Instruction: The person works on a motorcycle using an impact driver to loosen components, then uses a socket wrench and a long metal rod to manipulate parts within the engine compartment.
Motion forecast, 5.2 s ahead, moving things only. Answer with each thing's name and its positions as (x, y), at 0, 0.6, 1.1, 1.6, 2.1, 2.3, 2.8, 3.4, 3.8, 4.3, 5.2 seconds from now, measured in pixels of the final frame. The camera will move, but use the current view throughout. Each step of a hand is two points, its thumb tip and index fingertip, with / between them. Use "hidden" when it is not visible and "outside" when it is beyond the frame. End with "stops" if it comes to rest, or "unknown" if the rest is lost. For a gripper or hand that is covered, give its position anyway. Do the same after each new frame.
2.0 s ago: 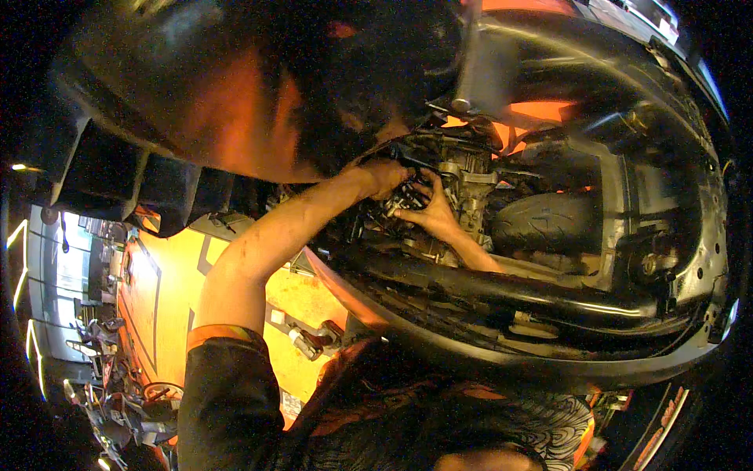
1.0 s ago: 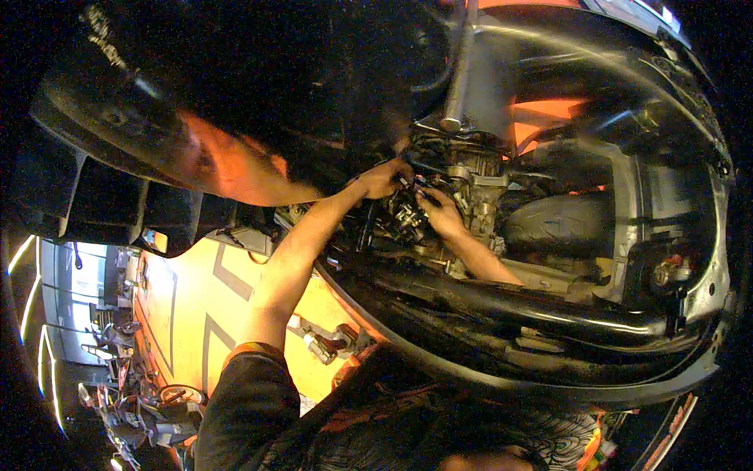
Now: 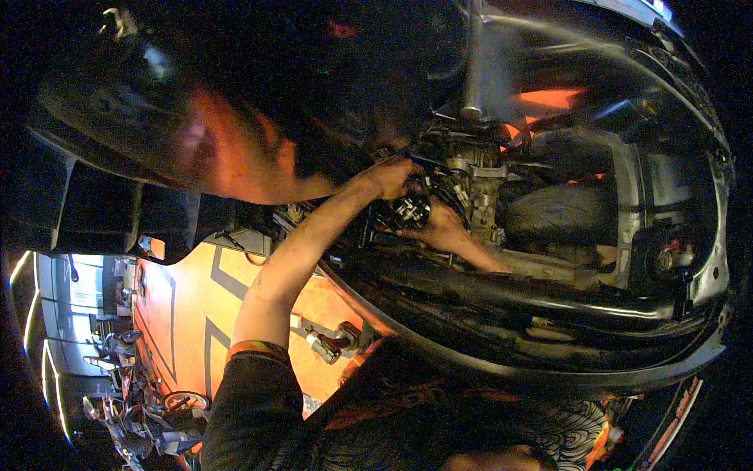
left hand: (410, 190)/(422, 176) (402, 190)/(422, 173) (396, 191)/(415, 182) (402, 187)/(409, 177) (408, 184)/(407, 181) (409, 186)/(416, 182) (409, 186)/(420, 175) (384, 195)/(407, 181) (384, 197)/(408, 188) stops
right hand: (402, 236)/(418, 196) (403, 236)/(421, 195) (404, 234)/(421, 193) (405, 222)/(419, 198) (401, 220)/(412, 201) (405, 217)/(411, 203) (403, 221)/(408, 205) stops

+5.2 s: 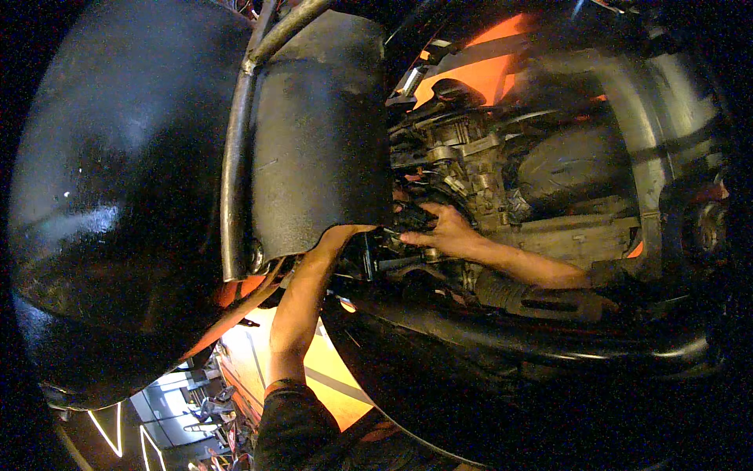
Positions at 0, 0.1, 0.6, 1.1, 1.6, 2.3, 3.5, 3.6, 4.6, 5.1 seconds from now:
left hand: (382, 215)/(404, 200) (380, 216)/(402, 200) (385, 213)/(406, 192) (384, 214)/(400, 199) (387, 210)/(405, 197) (379, 213)/(399, 200) (412, 246)/(403, 200) (412, 246)/(401, 200) (367, 218)/(383, 192) (366, 215)/(386, 189)
right hand: (405, 241)/(409, 219) (404, 242)/(413, 220) (406, 240)/(416, 216) (404, 243)/(407, 222) (410, 221)/(411, 213) (420, 213)/(416, 210) (425, 178)/(408, 188) (426, 177)/(408, 188) (394, 209)/(404, 201) (411, 197)/(416, 202)

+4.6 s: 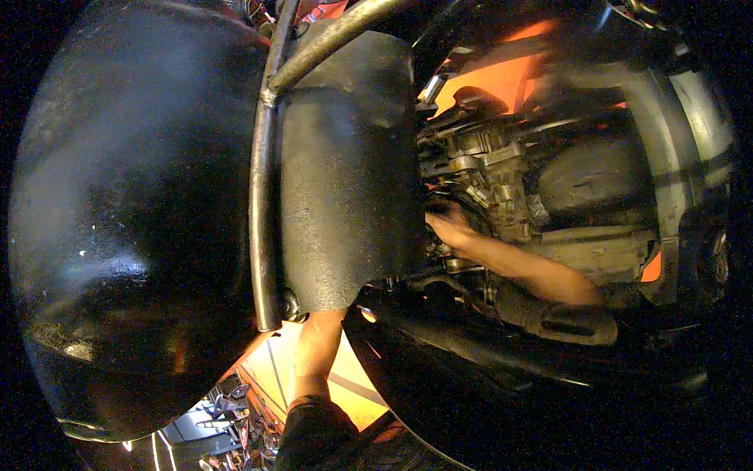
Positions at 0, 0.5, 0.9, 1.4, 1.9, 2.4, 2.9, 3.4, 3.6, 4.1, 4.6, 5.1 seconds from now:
left hand: (389, 225)/(406, 200) (389, 223)/(409, 197) (388, 222)/(402, 191) (398, 219)/(403, 193) (403, 219)/(415, 197) (409, 220)/(409, 202) (412, 219)/(417, 194) (434, 237)/(412, 198) (434, 238)/(411, 211) (423, 245)/(399, 192) (424, 236)/(383, 183) (417, 240)/(375, 187)
right hand: (416, 216)/(426, 207) (433, 204)/(438, 208) (420, 219)/(420, 217) (420, 220)/(421, 208) (423, 209)/(428, 207) (430, 201)/(438, 220) (432, 198)/(435, 204) (428, 199)/(432, 200) (431, 200)/(438, 199) (417, 204)/(419, 191) (408, 204)/(408, 195) (407, 203)/(409, 197)

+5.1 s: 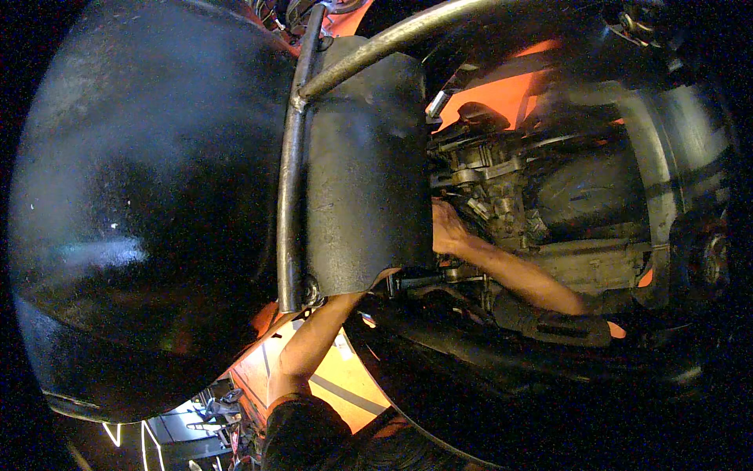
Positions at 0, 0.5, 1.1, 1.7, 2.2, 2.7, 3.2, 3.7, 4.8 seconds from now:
left hand: (417, 251)/(379, 198) (416, 248)/(374, 194) (429, 256)/(379, 200) (422, 250)/(373, 205) (428, 247)/(390, 202) (426, 248)/(373, 209) (434, 248)/(380, 211) (421, 254)/(374, 213) (414, 243)/(388, 201)
right hand: (409, 214)/(411, 209) (420, 214)/(420, 208) (427, 238)/(447, 216) (433, 238)/(451, 218) (424, 218)/(451, 207) (422, 213)/(452, 212) (421, 224)/(430, 222) (410, 225)/(440, 213) (426, 216)/(429, 208)

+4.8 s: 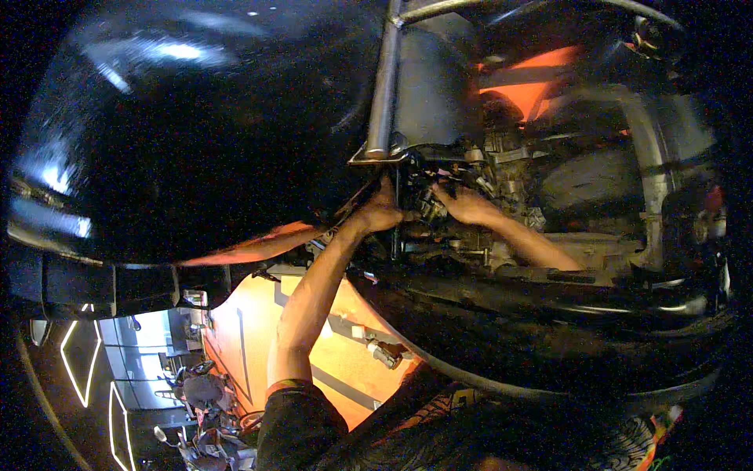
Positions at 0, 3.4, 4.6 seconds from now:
metal carburetor assembly: (431, 205) (456, 186) (448, 187)
right hand: (437, 188)/(439, 184) (438, 174)/(438, 162) (435, 178)/(435, 161)

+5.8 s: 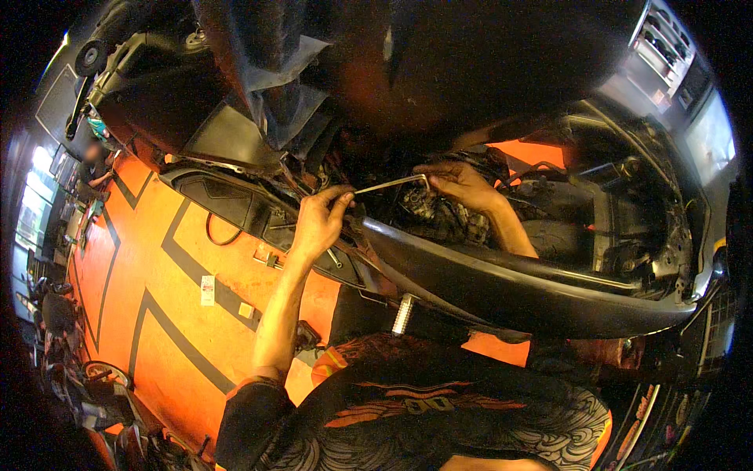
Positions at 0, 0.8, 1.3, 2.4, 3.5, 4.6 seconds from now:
long L-shaped metal rod (hex key): (387, 185) hidden hidden (422, 175) hidden hidden
left hand: (347, 193)/(348, 190) (353, 191)/(358, 189) (395, 197)/(398, 183) (396, 200)/(397, 192) (333, 194)/(341, 185) (333, 195)/(341, 187)
right hand: (428, 179)/(417, 170) (457, 150)/(460, 139) (421, 196)/(421, 178) (426, 174)/(424, 175) (406, 189)/(407, 180) (415, 184)/(419, 178)

